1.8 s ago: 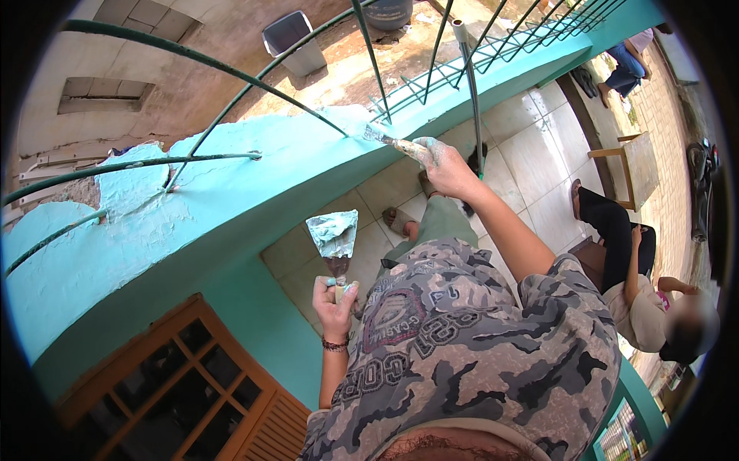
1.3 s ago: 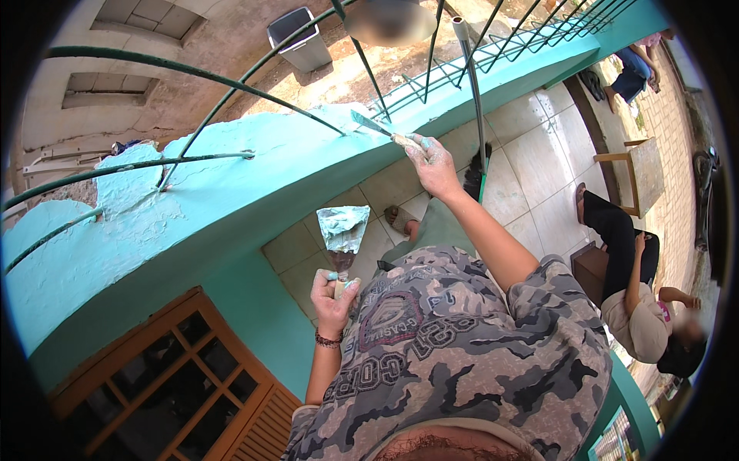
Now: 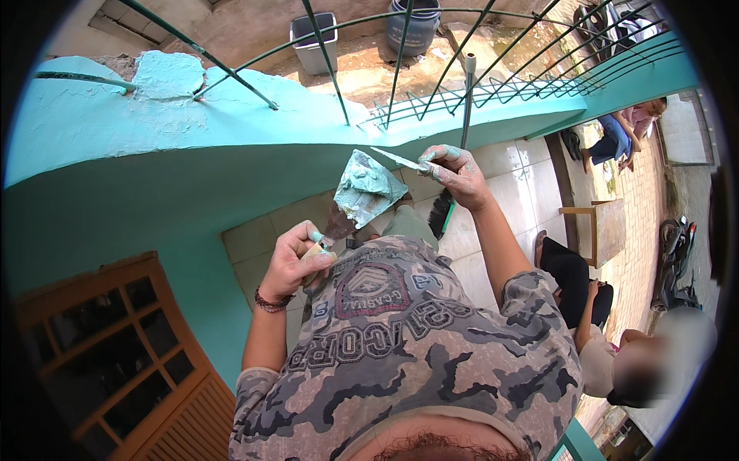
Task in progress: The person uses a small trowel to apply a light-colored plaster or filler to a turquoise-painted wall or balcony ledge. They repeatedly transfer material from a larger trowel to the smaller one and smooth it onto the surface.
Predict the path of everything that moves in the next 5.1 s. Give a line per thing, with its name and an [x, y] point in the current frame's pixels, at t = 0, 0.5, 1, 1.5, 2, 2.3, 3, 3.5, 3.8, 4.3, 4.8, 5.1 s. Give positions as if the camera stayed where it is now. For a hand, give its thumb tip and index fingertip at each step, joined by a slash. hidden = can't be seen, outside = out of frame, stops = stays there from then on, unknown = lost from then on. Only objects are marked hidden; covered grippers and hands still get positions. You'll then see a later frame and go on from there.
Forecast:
wide putty knife loaded with filler: [349, 211] [346, 234] [315, 216] [323, 217] [312, 237] [306, 240] [316, 225] [314, 222] [316, 220] [319, 219] [308, 213] [307, 208]
narrow putty knife: [416, 166] [407, 173] [429, 154] [432, 200] [406, 221] [410, 209] [402, 187] [396, 181] [393, 173] [385, 172] [392, 168] [393, 173]
left hand: [329, 256]/[317, 246] [321, 278]/[309, 264] [306, 263]/[292, 252] [319, 263]/[302, 256] [311, 274]/[296, 269] [310, 274]/[295, 268] [319, 262]/[304, 257] [320, 259]/[304, 255] [320, 257]/[304, 253] [320, 258]/[304, 255] [309, 251]/[294, 249] [313, 247]/[299, 245]
right hand: [434, 175]/[424, 163] [428, 177]/[420, 156] [460, 172]/[446, 172] [465, 215]/[454, 215] [435, 229]/[424, 229] [436, 220]/[429, 221] [429, 190]/[426, 191] [423, 189]/[422, 188] [423, 182]/[419, 180] [410, 180]/[408, 177] [417, 173]/[412, 174] [417, 181]/[413, 179]

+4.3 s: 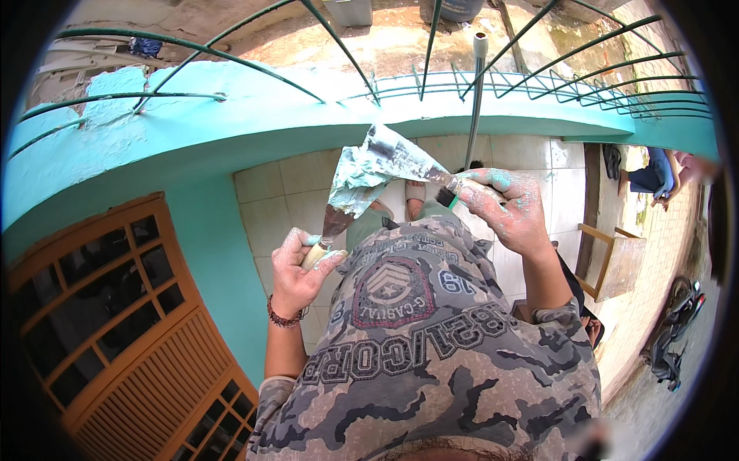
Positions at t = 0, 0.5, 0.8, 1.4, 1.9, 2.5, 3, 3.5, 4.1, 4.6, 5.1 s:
wide putty knife loaded with filler: [342, 207] [330, 201] [330, 197] [333, 193] [333, 196] [333, 208] [325, 207] [332, 202] [311, 194] [305, 184] [306, 195]
narrow putty knife: [434, 173] [441, 166] [440, 170] [423, 178] [436, 171] [428, 176] [430, 176] [422, 173] [420, 182] [398, 189] [405, 179]
left hand: [338, 254]/[320, 249] [327, 247]/[309, 242] [333, 245]/[316, 239] [337, 239]/[324, 236] [335, 242]/[324, 239] [322, 258]/[320, 251] [312, 256]/[316, 251] [308, 254]/[329, 249] [300, 248]/[315, 240] [329, 238]/[318, 236] [334, 243]/[310, 241]
right hand: [464, 193]/[459, 185] [471, 181]/[463, 176] [468, 188]/[461, 181] [451, 196]/[445, 193] [464, 190]/[463, 182] [454, 196]/[463, 181] [458, 196]/[462, 183] [455, 197]/[433, 180] [455, 207]/[438, 194] [432, 223]/[420, 207] [443, 212]/[433, 191]

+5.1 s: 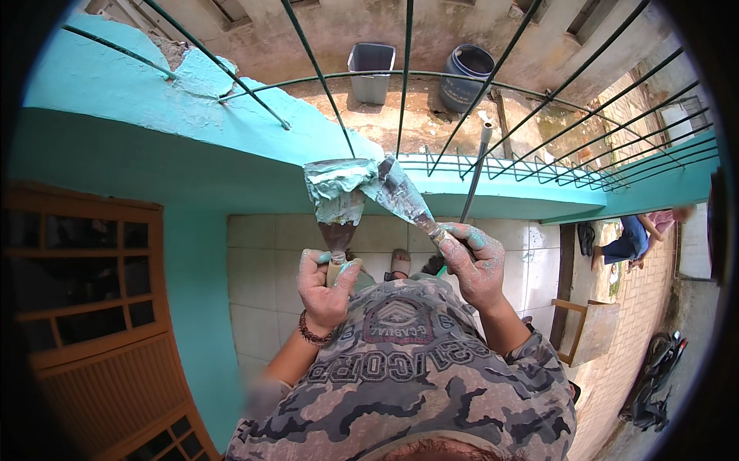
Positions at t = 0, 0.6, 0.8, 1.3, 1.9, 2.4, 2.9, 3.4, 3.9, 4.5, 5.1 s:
wide putty knife loaded with filler: [337, 222] [348, 227] [352, 229] [368, 224] [363, 233] [364, 235] [364, 236] [342, 255] [350, 272] stops
narrow putty knife: [420, 217] [451, 209] [452, 206] [453, 203] [448, 215] [448, 214] [436, 224] [443, 230] [447, 180] [459, 150] [464, 148]
left hand: [353, 266]/[333, 262] [351, 272]/[331, 266] [352, 271]/[333, 267] [356, 272]/[340, 265] [352, 274]/[340, 272] [356, 271]/[342, 270] [359, 270]/[345, 271] [341, 288]/[331, 285] [347, 302]/[339, 299] stops
right hand: [446, 243]/[439, 229] [481, 229]/[477, 212] [479, 223]/[476, 208] [484, 215]/[478, 208] [470, 225]/[465, 219] [469, 225]/[466, 218] [457, 231]/[437, 232] [458, 236]/[446, 236] [459, 191]/[462, 186] [462, 158]/[467, 154] [459, 151]/[467, 150]

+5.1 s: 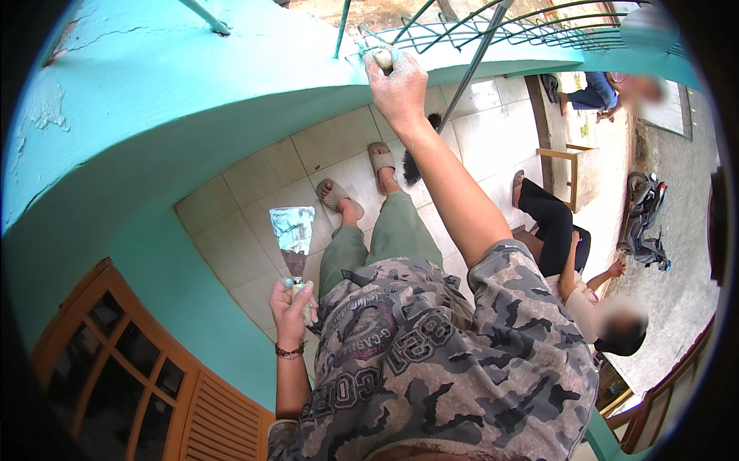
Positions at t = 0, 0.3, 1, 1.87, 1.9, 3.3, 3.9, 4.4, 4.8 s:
narrow putty knife: [376, 53] [386, 69] [366, 81] [377, 60] [377, 61] [368, 51] [371, 66] [367, 61] [362, 78]
left hand: [307, 285]/[300, 285] [308, 289]/[298, 288] [297, 295]/[288, 294] [299, 295]/[291, 294] [299, 295]/[291, 294] [303, 296]/[294, 295] [304, 293]/[295, 292] [312, 288]/[303, 286] [313, 286]/[304, 283]
right hand: [370, 59]/[382, 53] [383, 82]/[395, 69] [363, 122]/[373, 97] [387, 79]/[391, 59] [388, 80]/[391, 60] [373, 75]/[380, 54] [377, 91]/[382, 68] [376, 87]/[382, 64] [370, 104]/[375, 80]

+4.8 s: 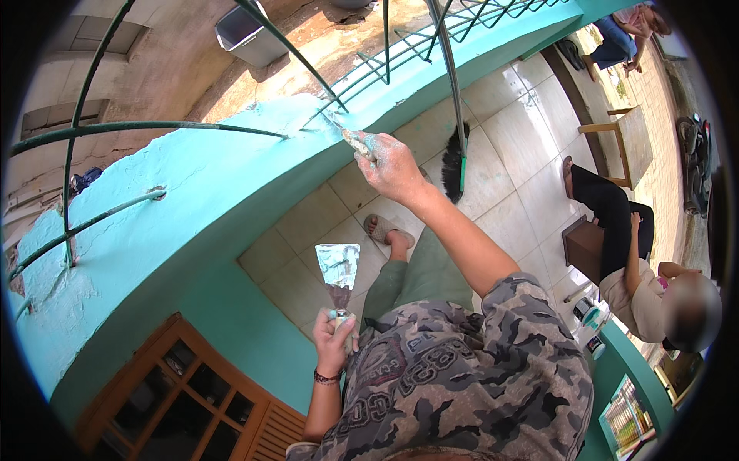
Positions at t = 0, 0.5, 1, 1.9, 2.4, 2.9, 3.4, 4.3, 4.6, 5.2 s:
wide putty knife loaded with filler: [339, 285] [333, 290] [331, 291] [333, 301] [334, 304] [335, 302] stops
narrow putty knife: [346, 135] [350, 125] [353, 133] [328, 114] [326, 114] [328, 101] [300, 104] [316, 101] [314, 99] [324, 120]
left hand: [351, 319]/[344, 318] [348, 323]/[339, 322] [347, 324]/[338, 323] [347, 332]/[338, 330] stops
right hand: [361, 155]/[358, 133] [365, 148]/[367, 128] [375, 158]/[373, 135] [350, 156]/[350, 124] [347, 160]/[340, 124] [347, 143]/[347, 108] [315, 157]/[313, 112] [339, 141]/[338, 109] [341, 135]/[338, 102] [359, 160]/[357, 129]

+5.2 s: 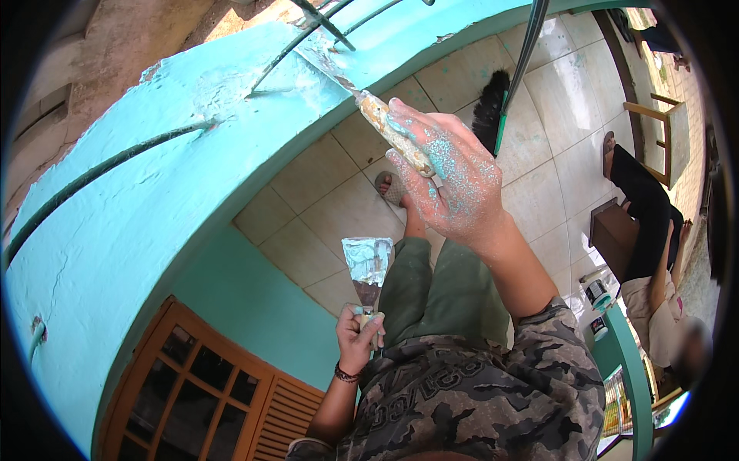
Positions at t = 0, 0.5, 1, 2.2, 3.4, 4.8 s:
wide putty knife loaded with filler: [367, 281] [368, 280] [366, 275] [315, 334] [321, 379] [315, 385]
narrow putty knife: [359, 96] [377, 95] [382, 101] [376, 294] [307, 357] [346, 289]
left hand: [378, 316]/[368, 314] [378, 315]/[368, 312] [379, 310]/[368, 307] [355, 364]/[342, 357] [341, 400]/[328, 384] [351, 402]/[343, 392]
right hand: [406, 152]/[409, 115] [434, 140]/[423, 100] [448, 133]/[437, 93] [499, 334]/[432, 265] [361, 360]/[304, 355] [379, 289]/[373, 274]

